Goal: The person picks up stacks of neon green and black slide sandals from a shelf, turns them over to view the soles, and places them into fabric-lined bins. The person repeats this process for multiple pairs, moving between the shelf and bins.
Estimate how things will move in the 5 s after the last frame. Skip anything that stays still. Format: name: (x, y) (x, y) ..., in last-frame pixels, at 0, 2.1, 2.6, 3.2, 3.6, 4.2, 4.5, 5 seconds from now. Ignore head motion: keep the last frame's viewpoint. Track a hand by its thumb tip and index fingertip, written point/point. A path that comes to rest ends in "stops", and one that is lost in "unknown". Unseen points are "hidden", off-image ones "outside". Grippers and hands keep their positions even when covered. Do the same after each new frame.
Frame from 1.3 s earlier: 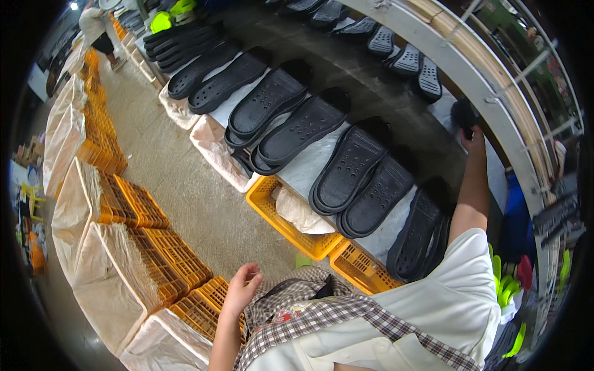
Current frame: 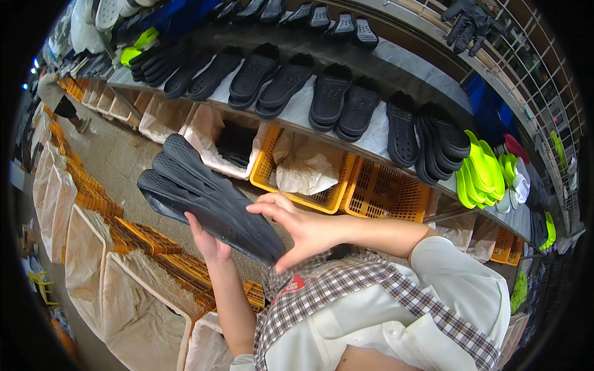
stack of black soles with wavy texture: (209, 198) (188, 232) (192, 232) (204, 273) (205, 278) (242, 261) (283, 241) (402, 193)
left hand: (185, 213)/(205, 190) (221, 232)/(206, 213) (222, 237)/(207, 218) (204, 248)/(212, 228) (212, 249)/(225, 234) (232, 237)/(244, 220) (251, 220)/(265, 206) (322, 175)/(332, 168)
right hand: (282, 270)/(250, 208) (258, 257)/(244, 204) (260, 258)/(248, 217) (262, 223)/(240, 219) (266, 242)/(239, 219) (290, 245)/(265, 217) (310, 240)/(287, 209) (365, 238)/(366, 195)

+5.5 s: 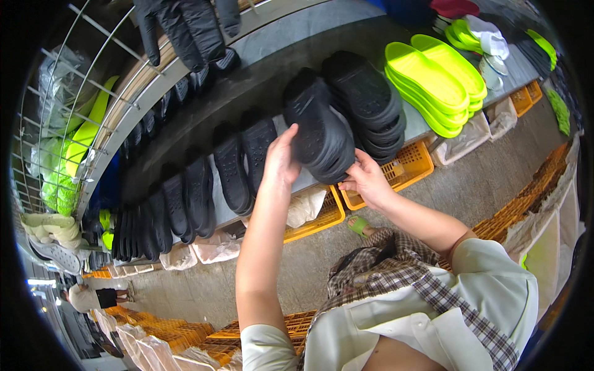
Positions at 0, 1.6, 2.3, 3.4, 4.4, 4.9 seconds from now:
stack of black soles with wavy texture: (318, 128) hidden hidden (318, 85) stops
stack of three black soles: (226, 61) (258, 42) (231, 19) (209, 302) (207, 287) (217, 310)
left hand: (294, 124)/(301, 125) (279, 277)/(278, 278) (258, 233)/(254, 234) (204, 309)/(204, 296) (204, 292)/(197, 293) (210, 313)/(202, 297)
right hand: (346, 160)/(343, 151) (272, 55)/(268, 46) (235, 16)/(233, 23) (234, 304)/(196, 299) (208, 283)/(205, 283) (179, 246)/(179, 267)

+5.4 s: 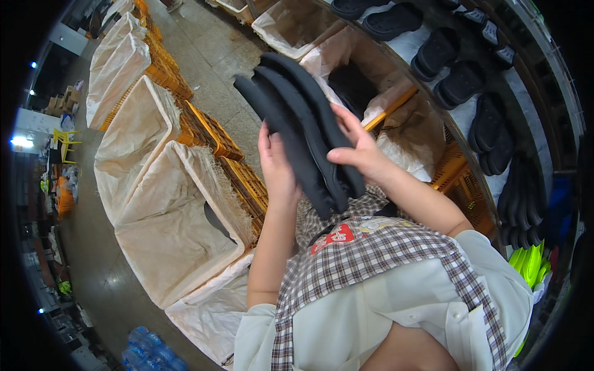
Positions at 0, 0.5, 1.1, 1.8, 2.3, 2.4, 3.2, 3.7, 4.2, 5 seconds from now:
stack of three black soles: (302, 134) (294, 140) (284, 153) (281, 145) (316, 149) (319, 144) (347, 125) (331, 137) (337, 147) (200, 234)
stack of two black soles: (497, 153) (497, 153) (497, 153) (497, 153) (497, 153) (497, 153) (510, 132) (354, 125) hidden hidden
left hand: (276, 135)/(271, 120) (261, 142)/(279, 128) (259, 149)/(276, 125) (272, 143)/(279, 123) (298, 128)/(317, 129) (299, 127)/(317, 125) (333, 116)/(346, 113) (313, 133)/(332, 123) (318, 140)/(262, 143) (195, 275)/(179, 267)
right hand: (329, 152)/(327, 103) (371, 115)/(305, 112) (341, 132)/(316, 98) (330, 153)/(332, 111) (404, 142)/(421, 104) (483, 145)/(498, 137) (483, 192)/(506, 169) (379, 156)/(368, 135) (344, 122)/(329, 141) (260, 142)/(257, 141)

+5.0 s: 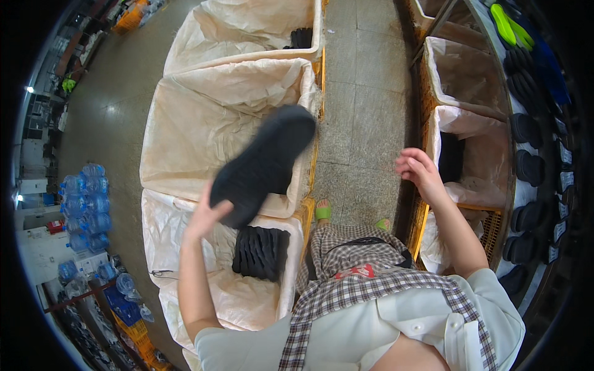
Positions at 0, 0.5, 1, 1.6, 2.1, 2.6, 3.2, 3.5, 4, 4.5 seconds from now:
stack of three black soles: (263, 167) (251, 132) (262, 132) hidden hidden hidden (287, 150) stops
stack of three black soles: (553, 254) (553, 254) (553, 254) (553, 254) (552, 260) (552, 267) (487, 178) (469, 179) (470, 187) (472, 202)
left hand: (230, 205)/(213, 179) (248, 160)/(242, 142) (263, 150)/(246, 145) (376, 122)/(363, 94) (400, 186)/(402, 162) (425, 190)/(434, 168) (471, 150)/(471, 152) (452, 156)/(461, 155) (462, 172)/(472, 174) (463, 194)/(461, 162)
right hand: (409, 160)/(403, 154) (402, 251)/(403, 249) (387, 246)/(388, 245) (547, 258)/(550, 258) (542, 257)/(540, 259) (542, 277)/(542, 275) (467, 248)/(498, 224) (433, 267)/(481, 240) (478, 251)/(488, 205) (477, 229)/(492, 211)

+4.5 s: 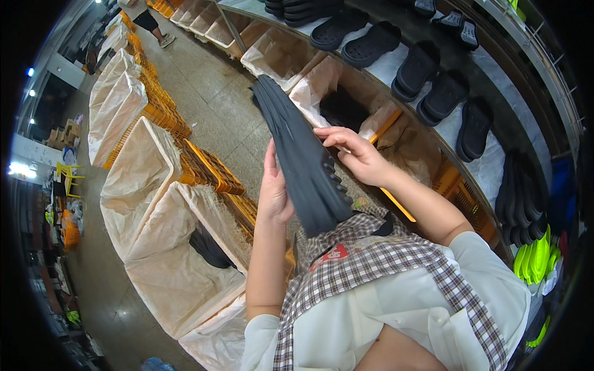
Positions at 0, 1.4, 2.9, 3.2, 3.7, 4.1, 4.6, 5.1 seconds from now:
stack of three black soles: (302, 158) (284, 173) (315, 162) (296, 178) (180, 271) (189, 276) (219, 265) (195, 247)
stack of two black soles: (473, 129) (473, 129) (488, 124) (323, 153) (199, 249) (192, 278) (222, 270) (204, 256)
left hand: (293, 162)/(281, 140) (257, 169)/(269, 145) (307, 149)/(327, 140) (277, 172)/(305, 153) (182, 274)/(184, 260) (195, 277)/(182, 286) (220, 265)/(209, 276) (172, 242)/(163, 244)
right hand: (343, 160)/(324, 141) (369, 137)/(335, 137) (486, 166)/(495, 142) (377, 194)/(354, 164) (278, 259)/(251, 236) (301, 247)/(295, 234) (290, 247)/(286, 237) (324, 156)/(323, 148)

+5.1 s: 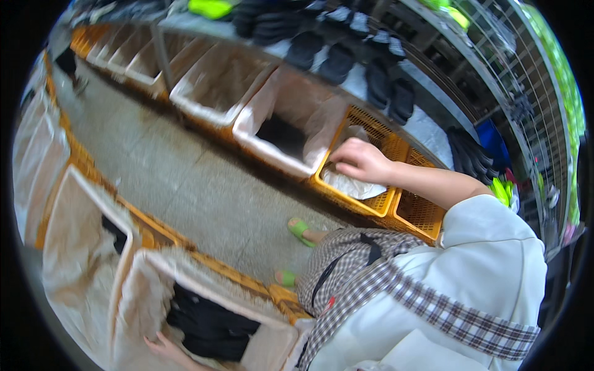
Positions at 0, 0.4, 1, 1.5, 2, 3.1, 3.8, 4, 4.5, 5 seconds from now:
stack of three black soles: hidden (403, 41) (394, 60) (400, 67) (405, 59) (312, 69) (286, 47) (254, 54) (226, 46) (234, 68)
left hand: (155, 331)/(144, 336) (176, 235)/(148, 234) (278, 137)/(259, 131) (272, 140)/(257, 134) (240, 146)/(227, 135) (300, 77)/(288, 69) (274, 74)/(253, 69) (254, 71)/(239, 64) (225, 63)/(242, 62) (231, 76)/(247, 73)
right hand: (343, 167)/(337, 160) (403, 71)/(406, 69) (390, 72)/(395, 67) (408, 77)/(404, 78) (416, 86)/(418, 77) (343, 98)/(342, 105) (290, 102)/(289, 90) (301, 74)/(305, 53) (261, 73)/(253, 53) (257, 72)/(247, 71)

